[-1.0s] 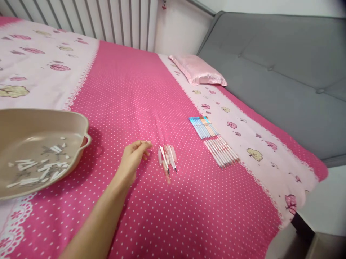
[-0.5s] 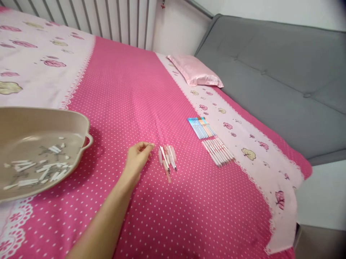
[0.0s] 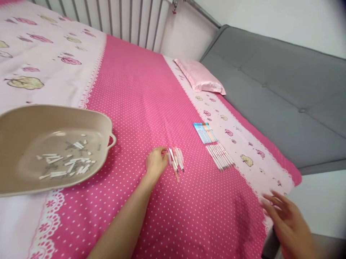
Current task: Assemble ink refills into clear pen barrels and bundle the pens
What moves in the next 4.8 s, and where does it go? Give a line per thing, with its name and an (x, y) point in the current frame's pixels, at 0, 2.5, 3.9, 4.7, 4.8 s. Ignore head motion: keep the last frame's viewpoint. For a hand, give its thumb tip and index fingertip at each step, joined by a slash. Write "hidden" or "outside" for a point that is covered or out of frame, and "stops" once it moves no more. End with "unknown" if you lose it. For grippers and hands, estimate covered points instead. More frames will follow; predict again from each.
left hand: (166, 153)/(167, 150) (203, 130)/(199, 134) (177, 140)/(173, 132) (169, 134)/(170, 129) (172, 135)/(173, 130)
right hand: (248, 191)/(253, 180) (171, 155)/(172, 143) (185, 136)/(183, 136) (190, 138)/(188, 140) (191, 137)/(188, 140)

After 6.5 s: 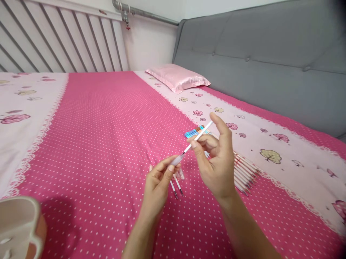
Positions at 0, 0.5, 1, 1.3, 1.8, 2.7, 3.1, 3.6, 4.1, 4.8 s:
white ink refill: (198, 137) (171, 152) (125, 147) (132, 147) (158, 150) (186, 157) (184, 157) (181, 158) (180, 159) hidden
frosted clear pen grip section: (176, 161) (169, 161) (130, 156) (137, 156) (159, 160) (179, 169) (178, 169) (177, 168) stops
pink patterned clear pen barrel: hidden hidden (151, 171) (151, 170) (183, 145) (198, 132) (193, 134) (186, 139) stops
left hand: (176, 165)/(178, 157) (173, 166)/(175, 159) (138, 158)/(136, 154) (145, 159)/(142, 154) (166, 164)/(164, 160) (182, 173)/(185, 171) (182, 173)/(185, 170) (181, 173)/(183, 169) stops
right hand: (196, 143)/(211, 114) (180, 154)/(173, 134) (150, 182)/(148, 176) (152, 184)/(150, 184) (181, 149)/(187, 146) (193, 144)/(201, 137) (188, 147)/(197, 137) (182, 154)/(187, 134) (181, 155)/(184, 137) (182, 156)/(181, 143)

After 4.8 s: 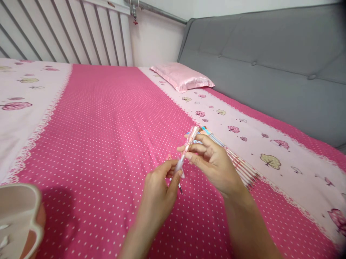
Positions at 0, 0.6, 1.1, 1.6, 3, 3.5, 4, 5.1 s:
pink patterned clear pen barrel: (191, 139) (193, 141) (192, 142) (198, 144) (198, 143) (197, 141) (196, 140) (195, 142)
left hand: (182, 170)/(185, 164) (181, 169)/(186, 171) (181, 169)/(186, 172) (180, 171)/(183, 164) (181, 170)/(186, 167) (183, 171)/(185, 166) (182, 170)/(187, 169) (185, 172)/(186, 168)

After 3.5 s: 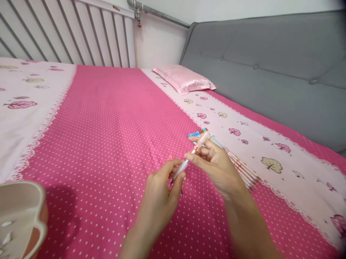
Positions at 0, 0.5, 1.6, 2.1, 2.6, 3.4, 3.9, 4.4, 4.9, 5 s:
pink patterned clear pen barrel: (200, 143) (198, 142) (197, 144) (192, 141) (195, 143) (193, 143) (194, 145) (187, 140) (191, 143) (190, 143)
left hand: (185, 173)/(186, 167) (184, 171)/(188, 170) (187, 174)/(188, 170) (183, 173)/(189, 177) (187, 173)/(191, 171) (184, 173)/(189, 180) (188, 176)/(190, 171) (182, 171)/(188, 167) (185, 172)/(192, 171) (184, 170)/(190, 170)
right hand: (186, 157)/(189, 139) (187, 153)/(188, 138) (185, 157)/(189, 139) (193, 150)/(184, 137) (187, 156)/(187, 138) (192, 153)/(186, 136) (187, 157)/(187, 139) (190, 154)/(187, 134) (186, 154)/(184, 141) (186, 155)/(184, 141)

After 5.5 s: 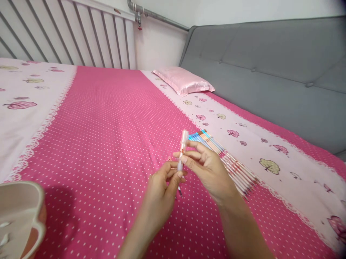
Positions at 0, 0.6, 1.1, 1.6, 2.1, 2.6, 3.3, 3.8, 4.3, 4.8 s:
frosted clear pen grip section: (180, 166) (225, 177) hidden hidden hidden hidden hidden hidden hidden hidden
pink patterned clear pen barrel: (183, 143) (216, 167) (217, 172) stops
left hand: (183, 171)/(186, 167) (169, 166)/(167, 161) (166, 166)/(164, 161) (164, 166)/(160, 161) (159, 169)/(159, 164) (166, 174)/(167, 171) (167, 175)/(168, 175) (167, 175)/(167, 175) (167, 176)/(167, 172) (165, 175)/(168, 172)
right hand: (181, 155)/(180, 144) (224, 176)/(221, 172) (227, 181)/(225, 178) (227, 179)/(225, 175) (189, 155)/(185, 150) (182, 168)/(180, 160) (170, 170)/(171, 160) (170, 167)/(173, 160) (187, 167)/(185, 159) (171, 172)/(171, 165)

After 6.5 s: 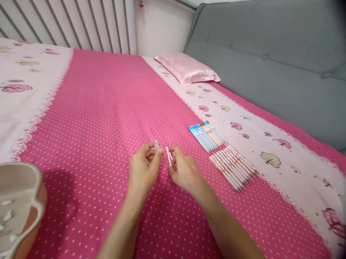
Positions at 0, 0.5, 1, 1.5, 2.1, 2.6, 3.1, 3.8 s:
frosted clear pen grip section: (157, 146) (175, 154) (178, 156) (176, 156) (172, 153) (163, 148) (163, 147) (160, 147)
white ink refill: (169, 158) (209, 128) (202, 130) (196, 133) (176, 144) (164, 139) (163, 139) (159, 138)
left hand: (164, 149)/(159, 145) (178, 155)/(178, 150) (181, 159)/(183, 153) (180, 157)/(182, 154) (176, 155)/(178, 151) (167, 151)/(167, 146) (167, 150)/(166, 146) (165, 150)/(164, 145)
right hand: (172, 167)/(170, 152) (206, 139)/(243, 106) (198, 142)/(235, 107) (193, 143)/(215, 109) (189, 143)/(181, 125) (185, 154)/(183, 154) (184, 156)/(182, 149) (184, 168)/(173, 158)

